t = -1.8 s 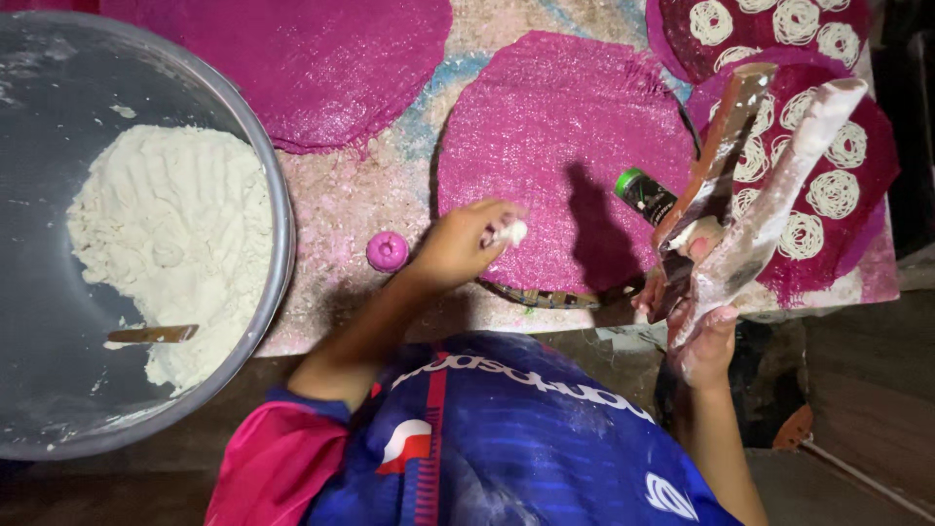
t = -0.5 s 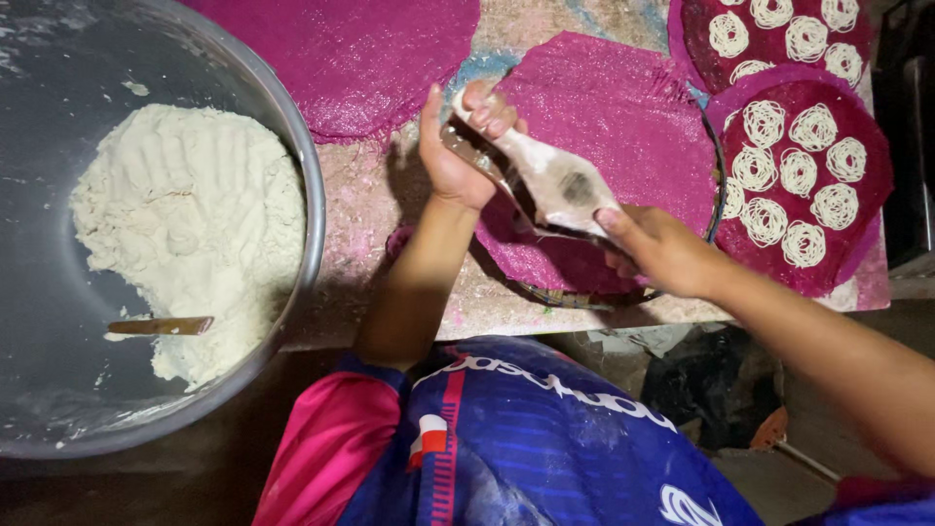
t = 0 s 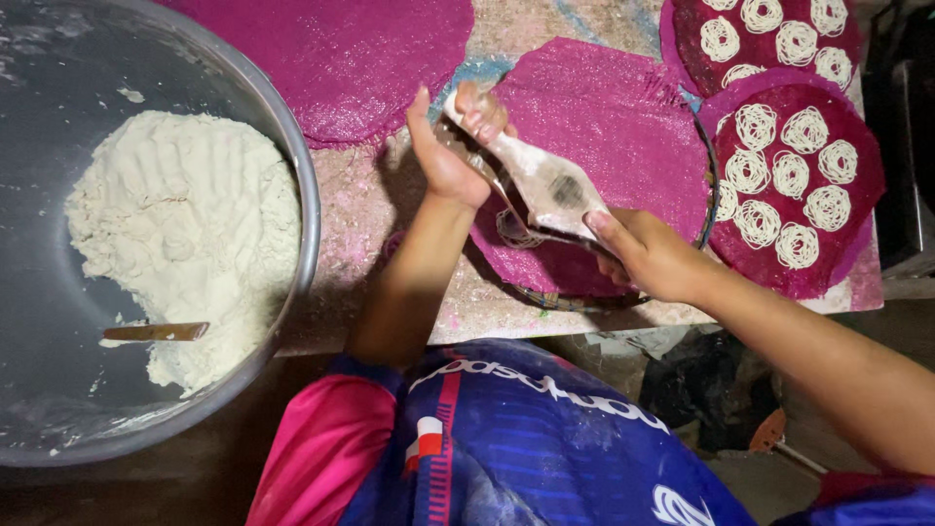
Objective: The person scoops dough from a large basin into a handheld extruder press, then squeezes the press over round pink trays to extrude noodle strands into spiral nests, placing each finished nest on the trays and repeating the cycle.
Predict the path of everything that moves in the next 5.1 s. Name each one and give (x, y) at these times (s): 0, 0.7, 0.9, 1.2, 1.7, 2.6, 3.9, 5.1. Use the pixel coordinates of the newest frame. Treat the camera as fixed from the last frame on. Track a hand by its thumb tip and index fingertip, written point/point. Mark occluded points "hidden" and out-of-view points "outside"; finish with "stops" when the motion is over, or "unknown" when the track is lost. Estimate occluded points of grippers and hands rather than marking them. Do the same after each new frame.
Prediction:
wooden noodle press: (546, 193) (569, 179) (582, 176) (554, 180) (553, 136) (563, 111) (349, 395) outside
left hand: (422, 92)/(460, 118) (498, 158)/(519, 180) (494, 190)/(495, 168) (421, 79)/(478, 76) (422, 53)/(454, 80) (478, 85)/(520, 121) (303, 358)/(323, 333) outside
right hand: (599, 215)/(608, 261) (617, 210)/(608, 211) (625, 207)/(612, 218) (610, 192)/(604, 241) (589, 146)/(608, 184) (603, 132)/(603, 157) (379, 415)/(382, 389) outside

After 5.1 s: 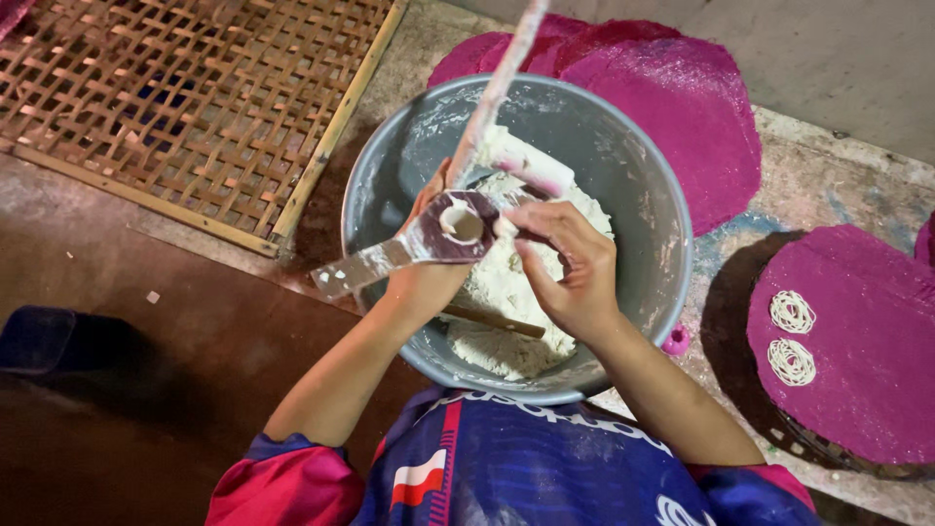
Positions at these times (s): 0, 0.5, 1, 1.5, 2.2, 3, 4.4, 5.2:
wooden noodle press: (459, 216) (405, 219) (389, 220) (387, 217) (392, 216) (388, 215) (444, 190) (481, 230)
small dough knife: (494, 320) (462, 312) (469, 275) (476, 236) (498, 323) (492, 317) (497, 230) (513, 244)
left hand: (492, 235)/(479, 199) (430, 233)/(399, 180) (422, 225)/(387, 182) (420, 226)/(388, 181) (426, 225)/(397, 182) (422, 224)/(391, 180) (455, 203)/(428, 131) (500, 245)/(487, 171)
right hand: (519, 247)/(510, 216) (490, 324)/(492, 308) (474, 205)/(464, 200) (491, 248)/(494, 252) (521, 330)/(497, 325) (512, 321)/(491, 312) (526, 269)/(510, 228) (537, 255)/(534, 250)

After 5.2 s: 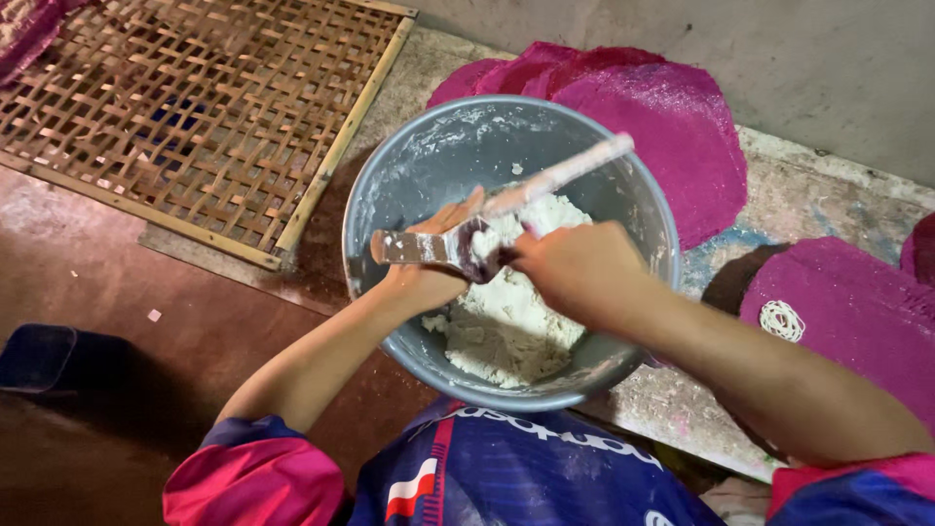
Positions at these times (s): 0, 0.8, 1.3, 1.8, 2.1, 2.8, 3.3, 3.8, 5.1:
wooden noodle press: (476, 241) (424, 216) (435, 199) (500, 208) (700, 314) (906, 408) outside (884, 385) (845, 323)
round tray with pink mesh liner: (855, 321) (855, 321) (855, 321) (855, 321) (855, 321) (855, 321) (777, 341) (848, 343) (857, 329)
small dough knife: (507, 254) (525, 244) (508, 238) (487, 338) stops
left hand: (494, 255)/(481, 185) (440, 239)/(432, 198) (447, 221)/(397, 141) (473, 256)/(477, 226) (640, 347)/(642, 306) (879, 423)/(879, 388) (718, 274)/(716, 277) (791, 302)/(749, 256) (756, 225)/(776, 231)
right hand: (529, 264)/(526, 259) (561, 270)/(545, 249) (522, 264)/(509, 237) (620, 274)/(625, 176) (891, 314)/(831, 214) outside/(867, 434) outside outside/(848, 440) (893, 364)/(862, 414)

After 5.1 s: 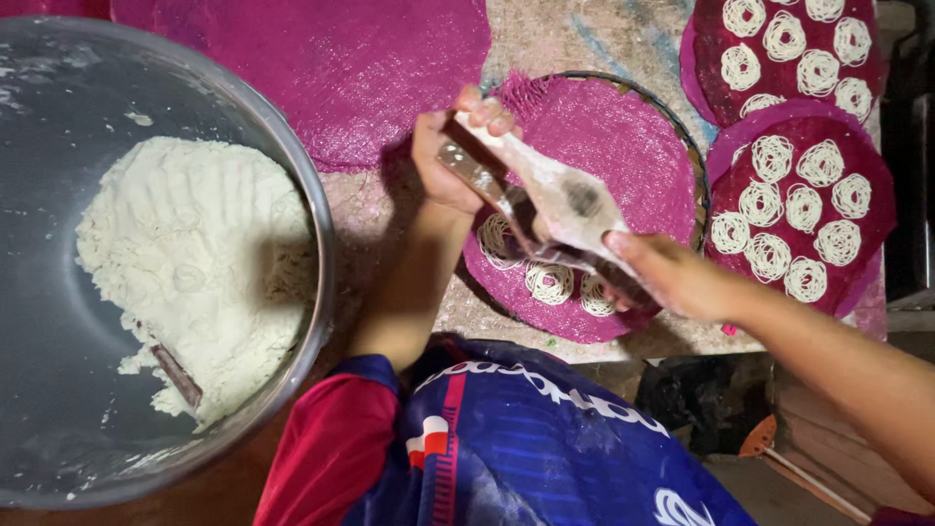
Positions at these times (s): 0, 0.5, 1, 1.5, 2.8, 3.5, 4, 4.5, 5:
wooden noodle press: (562, 207) (573, 190) (561, 210) (537, 143) (579, 103) (570, 93) (591, 91) (601, 74) (636, 93)
left hand: (436, 112)/(458, 115) (472, 134)/(506, 158) (437, 100)/(493, 108) (401, 46)/(431, 63) (457, 144)/(453, 123) outside/(478, 9) outside/(490, 9) (517, 43)/(546, 71) (512, 64)/(522, 42)
right hand: (616, 237)/(608, 288) (623, 224)/(610, 258) (628, 227)/(597, 267) (590, 158)/(589, 215) (621, 134)/(610, 168) (620, 112)/(620, 156) (631, 106)/(631, 144) (647, 102)/(639, 126) (675, 126)/(651, 164)

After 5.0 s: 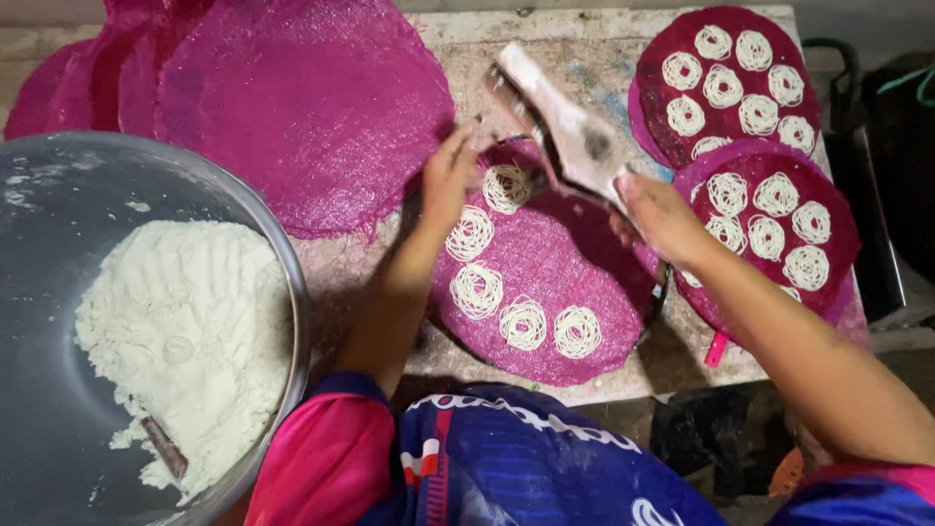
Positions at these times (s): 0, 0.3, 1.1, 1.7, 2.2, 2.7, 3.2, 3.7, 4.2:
wooden noodle press: (584, 149) (562, 224) (559, 220) (585, 192) (547, 285) outside (123, 446) (72, 402) (29, 429)
small dough knife: (164, 446) (164, 446) (164, 446) (164, 446) (164, 446) (164, 446) (171, 422) (177, 400) (184, 379)
left hand: (470, 134)/(480, 113) (440, 129)/(470, 162) (439, 135)/(466, 165) (508, 169)/(528, 187) (498, 331)/(496, 280) outside/(329, 502) (49, 467)/(104, 445) (80, 451)/(88, 435) (23, 501)/(52, 463)
right hand: (622, 176)/(609, 210) (609, 239)/(613, 278) (599, 239)/(608, 247) (619, 225)/(623, 234) (588, 344)/(582, 299) outside/(416, 525) (215, 412)/(172, 409) (192, 405)/(158, 391) (245, 358)/(255, 342)

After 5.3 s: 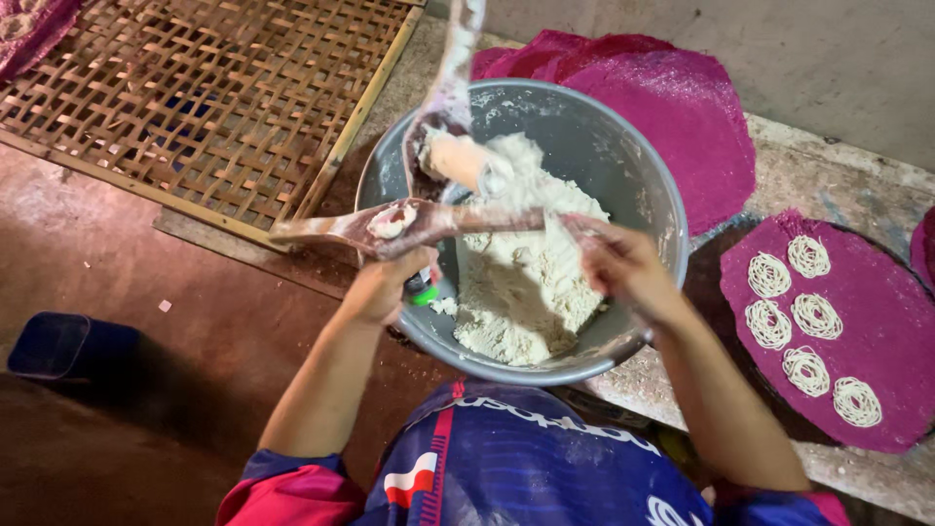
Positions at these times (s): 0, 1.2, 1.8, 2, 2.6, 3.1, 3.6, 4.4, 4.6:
wooden noodle press: (431, 205) (463, 248) (406, 231) (408, 230) (470, 249) (436, 213) (443, 197) (464, 221) (376, 174)
small dough knife: (567, 234) (538, 225) (504, 311) (550, 328) (495, 261) (474, 235) (508, 258) (501, 237) (530, 255)
left hand: (433, 252)/(437, 227) (491, 278)/(433, 178) (437, 235)/(386, 181) (440, 238)/(401, 184) (490, 286)/(489, 222) (446, 224)/(414, 158) (451, 211)/(416, 136) (467, 236)/(462, 173) (403, 193)/(398, 161)
right hand: (579, 248)/(565, 217) (597, 251)/(550, 222) (557, 328)/(522, 321) (587, 351)/(560, 337) (534, 279)/(531, 268) (515, 269)/(491, 231) (534, 275)/(520, 250) (550, 267)/(540, 246) (584, 292)/(560, 260)

